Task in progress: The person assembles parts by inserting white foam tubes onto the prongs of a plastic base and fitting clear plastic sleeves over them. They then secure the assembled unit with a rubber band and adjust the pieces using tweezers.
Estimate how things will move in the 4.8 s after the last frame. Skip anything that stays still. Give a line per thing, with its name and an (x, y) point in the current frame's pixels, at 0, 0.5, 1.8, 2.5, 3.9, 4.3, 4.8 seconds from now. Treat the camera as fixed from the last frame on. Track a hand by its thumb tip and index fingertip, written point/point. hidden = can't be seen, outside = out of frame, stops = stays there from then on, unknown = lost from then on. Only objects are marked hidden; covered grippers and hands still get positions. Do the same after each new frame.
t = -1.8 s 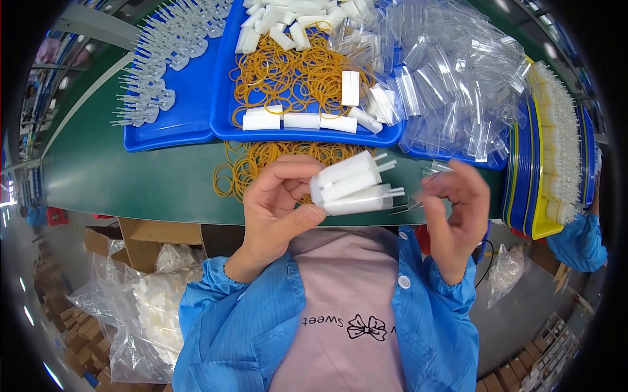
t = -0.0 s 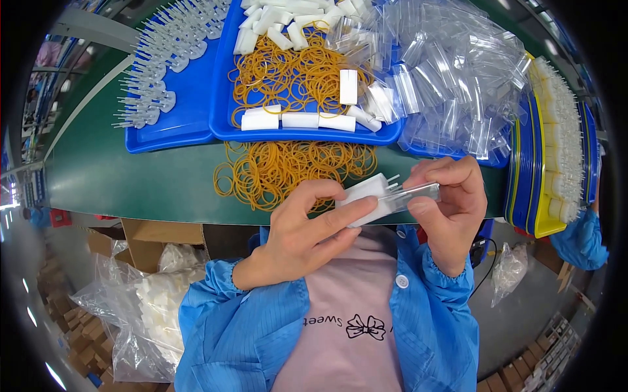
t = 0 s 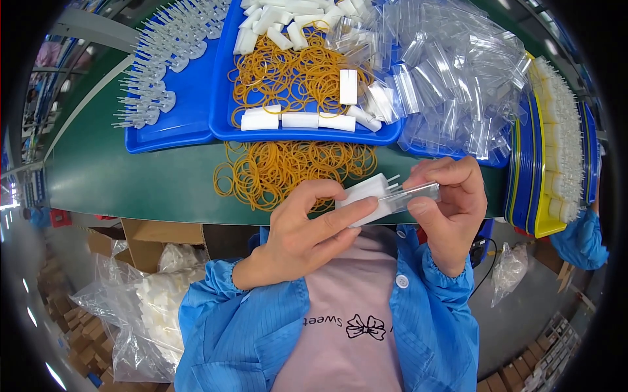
pronged plastic base with white foam tubes: (363, 200) (365, 204) (366, 197) (339, 176) (377, 201) stops
clear plastic sleeve: (408, 198) (409, 197) (372, 207) hidden hidden hidden hidden
clear plastic sleeve: hidden hidden (476, 179) (478, 183) (430, 195) (425, 198) (422, 198)
left hand: (348, 227)/(369, 199) (345, 230)/(361, 206) (342, 231)/(333, 187) (308, 199)/(301, 155) (354, 235)/(363, 198) (351, 229)/(375, 199) (352, 226)/(376, 200)
right hand: (402, 203)/(430, 179) (398, 206)/(420, 178) (384, 220)/(404, 210) (480, 192)/(486, 182) (432, 191)/(427, 179) (424, 193)/(424, 182) (418, 196)/(420, 184)

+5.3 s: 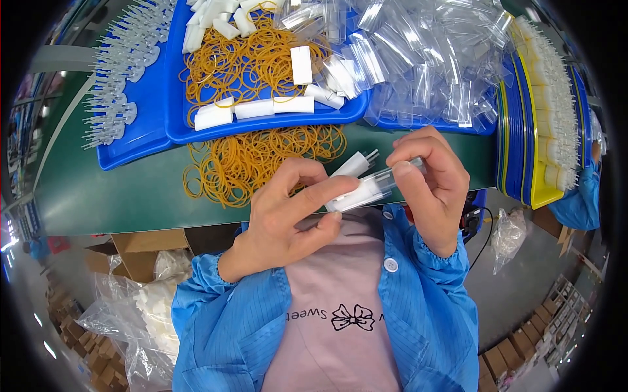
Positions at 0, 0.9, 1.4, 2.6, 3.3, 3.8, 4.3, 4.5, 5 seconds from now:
pronged plastic base with white foam tubes: (350, 183) (344, 177) (334, 175) (328, 171) (305, 159) (330, 176) (331, 179) (332, 182) (340, 189)
clear plastic sleeve: (388, 180) (390, 168) (389, 173) (339, 185) hidden hidden hidden hidden hidden
clear plastic sleeve: hidden hidden hidden hidden (410, 147) (437, 167) (399, 168) (396, 172) (383, 179)
left hand: (331, 213)/(351, 183) (324, 202)/(323, 161) (313, 211)/(306, 172) (303, 201)/(287, 146) (275, 189)/(261, 139) (303, 208)/(291, 160) (310, 217)/(295, 174) (313, 214)/(306, 167) (320, 221)/(335, 183)
right hand: (397, 166)/(396, 158) (387, 162)/(386, 153) (400, 171)/(409, 157) (398, 187)/(406, 167) (406, 153)/(409, 136) (445, 180)/(463, 137) (409, 179)/(419, 134) (407, 185)/(415, 141) (396, 190)/(407, 149)

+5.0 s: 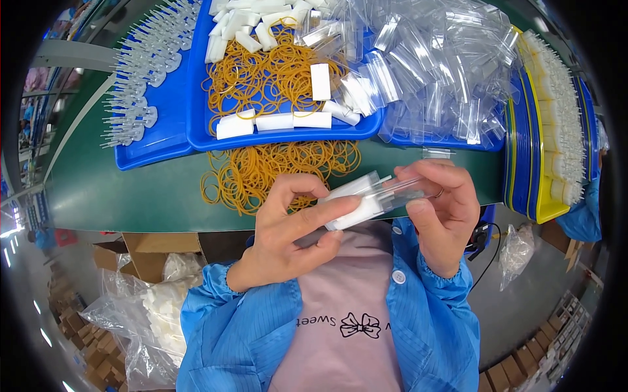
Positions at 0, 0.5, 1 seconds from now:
pronged plastic base with white foam tubes: (353, 202) (352, 210) (371, 225)
clear plastic sleeve: (394, 194) (387, 205) (374, 226)
left hand: (333, 232)/(349, 196) (354, 252)/(359, 166) (360, 233)/(389, 208)
right hand: (406, 205)/(418, 166) (400, 210)/(402, 171) (353, 274)/(389, 160)

